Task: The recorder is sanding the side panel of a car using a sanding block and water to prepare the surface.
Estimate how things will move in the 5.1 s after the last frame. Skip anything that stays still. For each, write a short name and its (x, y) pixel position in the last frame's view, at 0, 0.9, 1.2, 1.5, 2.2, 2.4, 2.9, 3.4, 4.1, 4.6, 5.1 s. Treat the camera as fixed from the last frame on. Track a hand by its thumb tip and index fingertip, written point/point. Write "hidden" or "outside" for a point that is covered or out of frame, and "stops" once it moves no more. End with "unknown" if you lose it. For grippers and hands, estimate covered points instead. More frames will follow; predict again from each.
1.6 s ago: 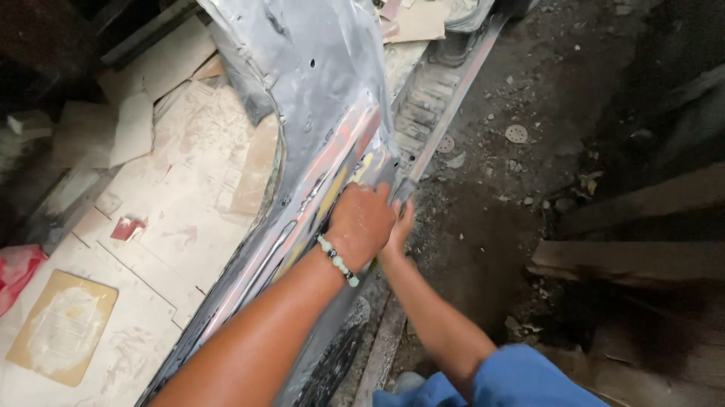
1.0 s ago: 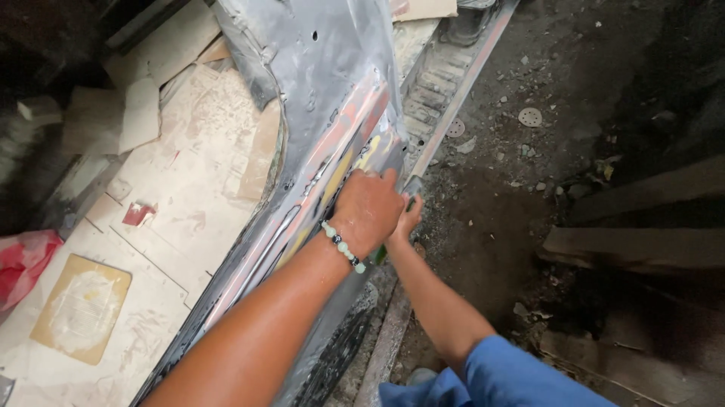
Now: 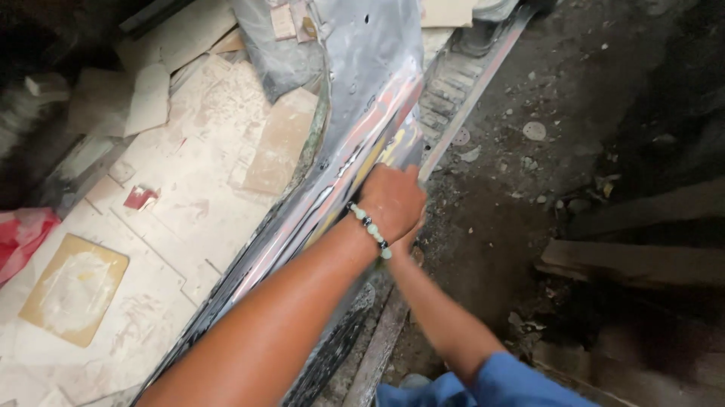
green sanding block with sandpaper: (382, 263) (387, 253) (422, 182) (420, 181) (424, 185) (420, 189) (420, 196) (411, 216) (401, 238) (394, 255) (375, 273)
right hand: (396, 205)/(405, 196) (412, 206)/(397, 206) (376, 218)/(388, 206) (386, 210)/(395, 200) (429, 192)/(403, 185) (424, 201)/(400, 200) (405, 209)/(416, 196) (410, 200)/(427, 198) (384, 222)/(407, 213) (416, 210)/(403, 206) (393, 232)/(403, 223)

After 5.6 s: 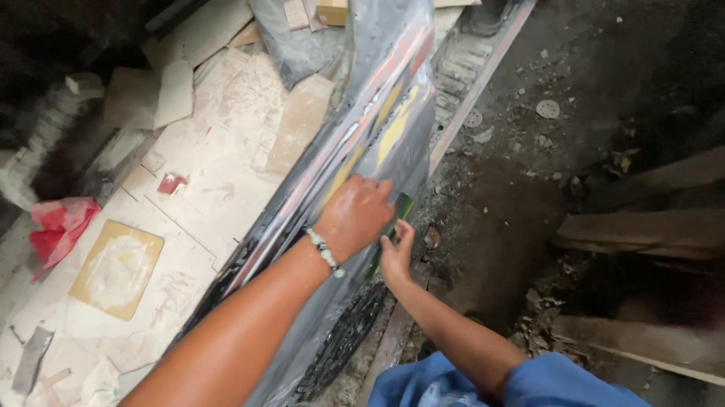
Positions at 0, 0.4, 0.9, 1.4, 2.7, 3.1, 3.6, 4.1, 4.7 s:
green sanding block with sandpaper: (390, 233) (383, 249) (381, 254) (379, 260) (404, 238) (407, 219) (421, 202) (409, 212) (401, 226)
small blue cloth: hidden hidden hidden hidden (430, 194) (425, 186) (424, 188) (421, 181) (415, 182)
left hand: (380, 218)/(377, 216) (384, 220)/(378, 216) (390, 214)/(388, 210) (391, 217)/(390, 216) (427, 201)/(429, 163) (423, 203)/(425, 163) (421, 199)/(420, 161) (422, 196)/(419, 159) (416, 193)/(411, 157)
right hand: (386, 230)/(402, 217) (392, 224)/(402, 218) (383, 224)/(402, 213) (391, 214)/(403, 204) (413, 205)/(425, 193) (421, 185)/(433, 175) (425, 176)/(439, 166) (417, 182)/(432, 171) (407, 191)/(423, 180)

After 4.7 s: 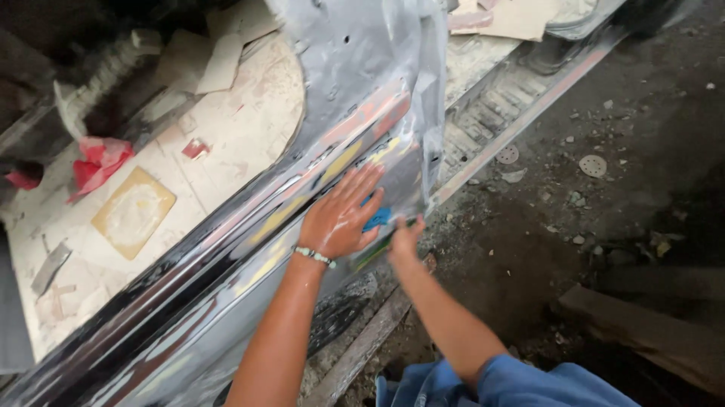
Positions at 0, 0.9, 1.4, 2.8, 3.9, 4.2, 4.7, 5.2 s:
green sanding block with sandpaper: (383, 245) (350, 256) (342, 259) (295, 302) (299, 297) (309, 293) (345, 258) (351, 255)
small blue cloth: (377, 216) (346, 232) (340, 225) (325, 234) (319, 240) (317, 242) (316, 237) (314, 237)
left hand: (376, 227)/(380, 190) (334, 245)/(344, 204) (332, 242)/(337, 204) (323, 246)/(325, 212) (316, 252)/(317, 216) (315, 252)/(315, 216) (312, 250)/(312, 211) (310, 248)/(312, 207)
right hand: (399, 213)/(422, 207) (364, 231)/(390, 219) (363, 234)/(382, 229) (306, 267)/(336, 258) (319, 268)/(344, 263) (329, 261)/(352, 253) (365, 230)/(387, 225) (374, 229)/(393, 226)

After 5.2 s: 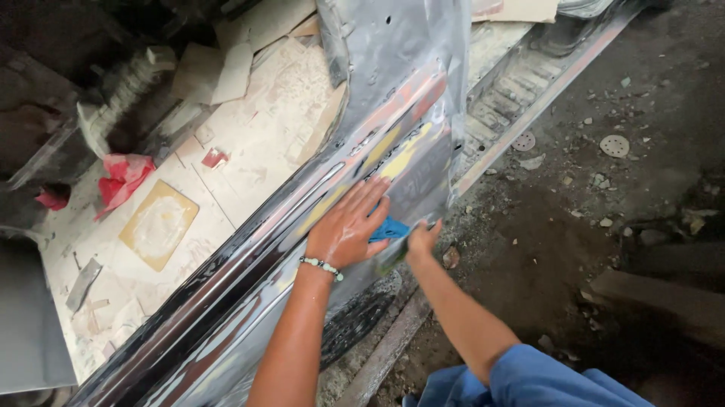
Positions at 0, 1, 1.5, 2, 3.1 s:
green sanding block with sandpaper: (400, 250) (436, 214) (415, 231) (429, 216) (377, 396)
small blue cloth: (389, 230) (397, 229) (395, 229) (398, 232) outside
left hand: (384, 241)/(385, 200) (389, 244)/(394, 201) (388, 243)/(394, 200) (391, 247)/(396, 204) outside
right hand: (421, 222)/(438, 218) (443, 193)/(466, 186) (436, 195)/(456, 187) (434, 198)/(459, 188) (329, 371)/(323, 376)

